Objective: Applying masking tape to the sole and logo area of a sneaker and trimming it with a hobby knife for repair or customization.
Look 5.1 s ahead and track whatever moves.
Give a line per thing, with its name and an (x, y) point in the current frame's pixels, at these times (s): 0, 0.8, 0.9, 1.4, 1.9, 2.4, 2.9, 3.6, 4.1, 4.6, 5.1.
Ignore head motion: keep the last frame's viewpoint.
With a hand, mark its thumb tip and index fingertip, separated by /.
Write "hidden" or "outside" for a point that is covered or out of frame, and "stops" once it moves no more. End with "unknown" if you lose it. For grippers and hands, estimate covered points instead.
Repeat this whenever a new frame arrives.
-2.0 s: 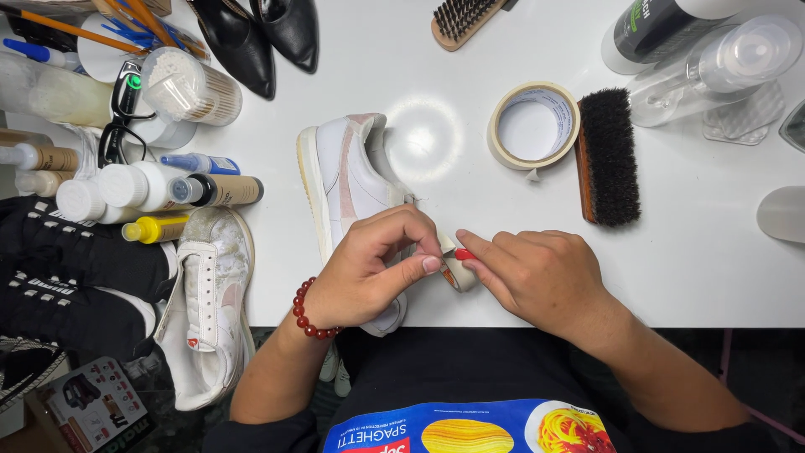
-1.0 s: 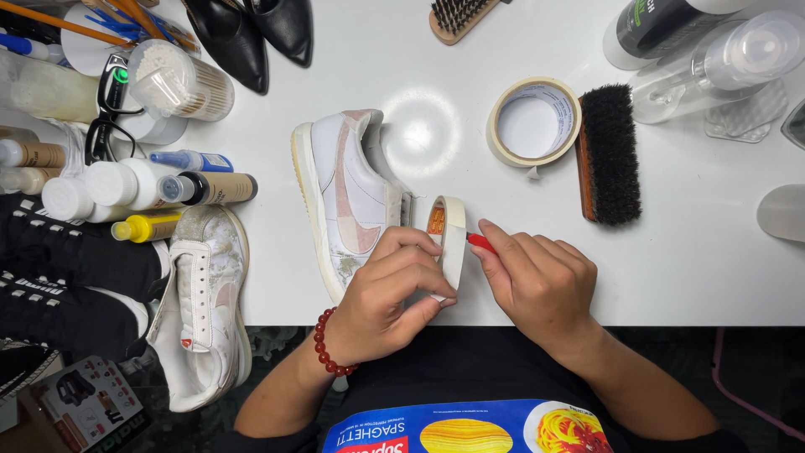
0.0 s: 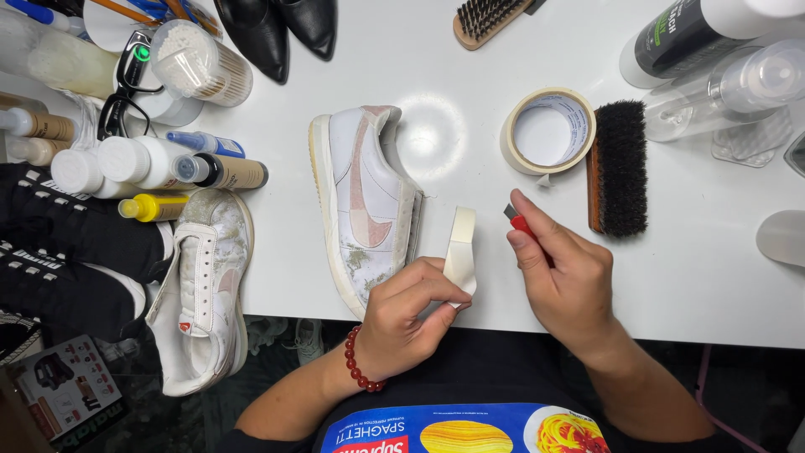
narrow masking tape roll: (460, 245) (491, 265) (492, 261) (495, 261) (484, 277) (486, 277) (477, 269) (513, 254) stops
red hobby knife: (523, 228) (532, 243) (534, 240) (535, 238) (531, 269) (495, 312) (525, 244) (481, 189) (469, 186) (457, 184) (443, 181)
strip of masking tape: hidden (453, 306) (454, 300) (447, 311) (446, 304) (444, 302) (388, 268) (338, 204) (388, 170) (404, 156) (403, 161)
left hand: (452, 305)/(461, 296) (430, 355)/(425, 350) (426, 356)/(426, 345) (429, 360)/(424, 354) (432, 330)/(427, 324) (429, 326)/(423, 322) (363, 283)/(355, 271) (312, 216)/(307, 199) (355, 148)/(358, 140) (385, 130)/(386, 109) (390, 137)/(391, 112)
right hand: (509, 234)/(514, 194) (504, 229)/(477, 217) (502, 228)/(477, 214) (502, 223)/(482, 210) (493, 287)/(489, 245) (464, 307)/(459, 281) (475, 254)/(468, 241) (467, 207)/(472, 167) (434, 173)/(431, 156) (422, 176)/(419, 174) (439, 163)/(433, 151)

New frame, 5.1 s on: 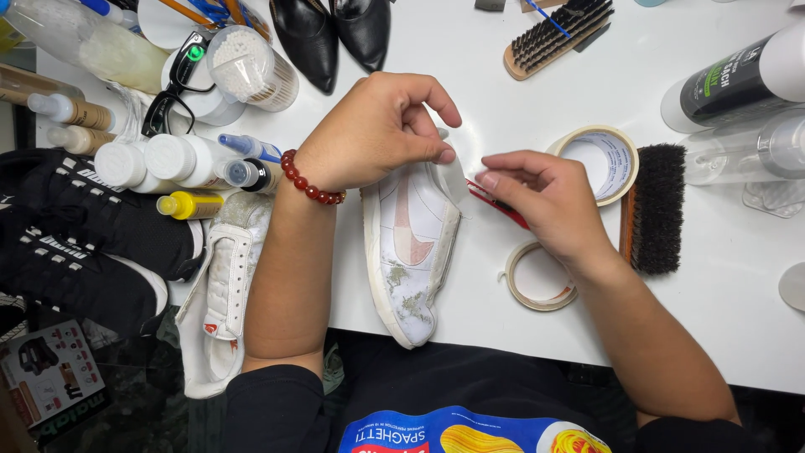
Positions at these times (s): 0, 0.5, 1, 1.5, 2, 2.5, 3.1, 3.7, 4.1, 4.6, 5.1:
white sneaker with pink swoosh: (409, 237) (409, 237) (402, 265) (393, 294) (394, 313) (394, 323) (396, 330) (396, 334) stops
strip of masking tape: (453, 176) (474, 198) (470, 214) (449, 271) (455, 289) (455, 308) (458, 321) (454, 329) stops
left hand: (448, 152)/(451, 128) (421, 104)/(416, 84) (414, 187)/(404, 153) (381, 228)/(356, 198) (384, 253)/(361, 227) (380, 275)/(378, 261) (398, 285)/(390, 261) (394, 301)/(394, 286) (397, 298)/(394, 285) (404, 296)/(395, 281) (413, 285)/(396, 273)
right hand: (487, 182)/(479, 170) (481, 167)/(475, 172) (461, 187)/(460, 187) (447, 267)/(438, 240) (455, 280)/(443, 257) (457, 303)/(448, 273) (460, 315)/(452, 286) (464, 319)/(459, 294) (463, 322)/(460, 301) stops

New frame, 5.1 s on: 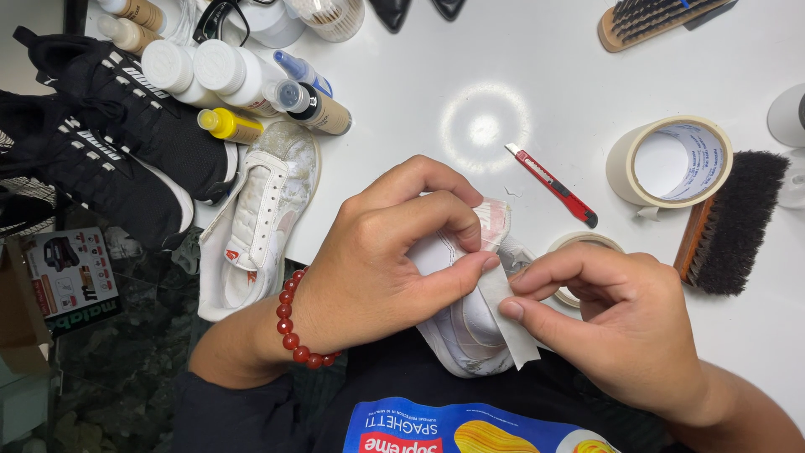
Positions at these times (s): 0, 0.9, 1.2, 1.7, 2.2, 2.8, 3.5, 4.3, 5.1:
white sneaker with pink swoosh: (463, 312) (458, 307) (456, 307) (458, 313) (462, 316) (467, 315) (467, 317) (477, 327) (494, 321)
strip of masking tape: (508, 313) (509, 309) (507, 309) (503, 309) (501, 306) (516, 311) (506, 289) (472, 281) (446, 283)
left hand: (487, 260)/(470, 243) (478, 261)/(466, 239) (477, 263)/(465, 242) (476, 269)/(463, 242) (473, 280)/(465, 249) (475, 282)/(463, 252) (465, 277)/(470, 241) (440, 254)/(432, 281) (430, 299)/(436, 295)
right hand: (514, 313)/(516, 288) (519, 312)/(518, 287) (517, 315)/(517, 288) (508, 314)/(511, 293) (506, 299)/(515, 261) (517, 307)/(510, 267) (523, 304)/(526, 273) (492, 291)/(465, 259) (466, 284)/(424, 264)

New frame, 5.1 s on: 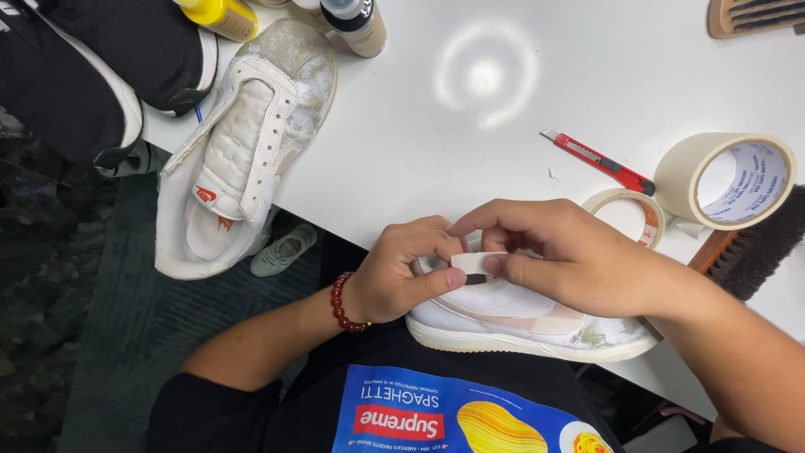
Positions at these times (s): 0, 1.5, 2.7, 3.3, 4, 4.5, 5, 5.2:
white sneaker with pink swoosh: (528, 315) (516, 311) (524, 313) (522, 311) (550, 308) (564, 310) stops
strip of masking tape: (478, 263) (486, 283) (497, 290) (497, 285) (523, 286) (542, 288) (534, 291) (528, 289)
left hand: (458, 278)/(459, 272) (457, 291)/(461, 282) (460, 306)/(447, 301) (458, 277)/(442, 272) (507, 301)/(512, 277) (514, 297)/(500, 288) stops
right hand: (503, 269)/(456, 237) (528, 283)/(498, 247) (540, 289)/(497, 244) (544, 292)/(514, 240) (579, 250)/(585, 202) (560, 250)/(554, 221) (552, 269)/(541, 240) (542, 299)/(530, 281)

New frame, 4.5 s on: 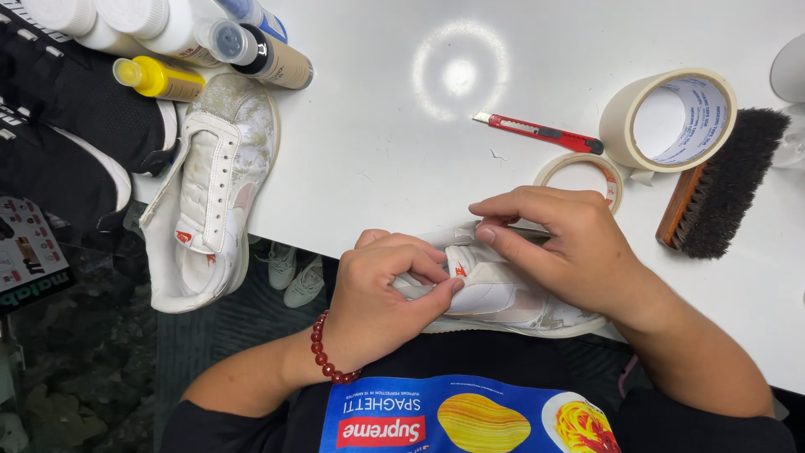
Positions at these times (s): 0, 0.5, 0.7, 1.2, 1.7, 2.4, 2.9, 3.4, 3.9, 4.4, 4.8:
strip of masking tape: (481, 274) (472, 279) (465, 278) (459, 279) (459, 278) (460, 278) (461, 282) (460, 280) (454, 283) stops
left hand: (456, 289)/(439, 283) (455, 287)/(438, 284) (453, 286)/(438, 286) (452, 286)/(436, 288) (452, 282)/(434, 284) (456, 284)/(437, 288) (452, 287)/(438, 288) (454, 287)/(440, 285) (442, 290)/(440, 283) (442, 299)/(437, 257) (445, 310)/(445, 273)
right hand: (486, 235)/(478, 208) (483, 254)/(468, 229) (478, 286)/(461, 271) (476, 283)/(460, 275) (471, 272)/(463, 272) (474, 277)/(462, 270) (482, 282)/(465, 276) (479, 280)/(463, 272) (476, 283)/(463, 282) (467, 285)/(472, 286) (466, 289)/(476, 281)

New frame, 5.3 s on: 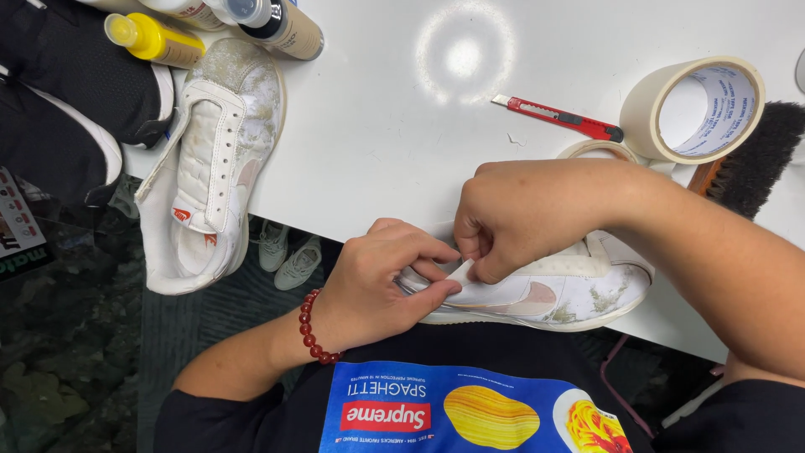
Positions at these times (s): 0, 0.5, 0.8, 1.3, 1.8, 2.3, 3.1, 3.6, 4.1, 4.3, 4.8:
white sneaker with pink swoosh: (528, 284) (527, 282) (526, 281) (522, 282) (521, 284) (521, 285) (517, 285) (511, 286) stops
strip of masking tape: (462, 273) (455, 277) (454, 276) (456, 270) (456, 272) (455, 275) (452, 274) (446, 275) stops
left hand: (453, 287)/(448, 258) (450, 290)/(447, 254) (447, 286)/(444, 254) (445, 286)/(440, 259) (443, 286)/(432, 278) (445, 291)/(433, 285) (435, 286)/(429, 268) (431, 290)/(428, 267) (431, 294)/(425, 276) stops
right hand: (476, 281)/(479, 264) (472, 280)/(481, 266) (466, 285)/(480, 271) (474, 289)/(456, 267) (472, 278)/(439, 247) (469, 293)/(436, 264) (470, 276)/(435, 254) (462, 292)/(431, 265) (458, 289)/(426, 264) (459, 292)/(424, 265) (462, 297)/(425, 258)

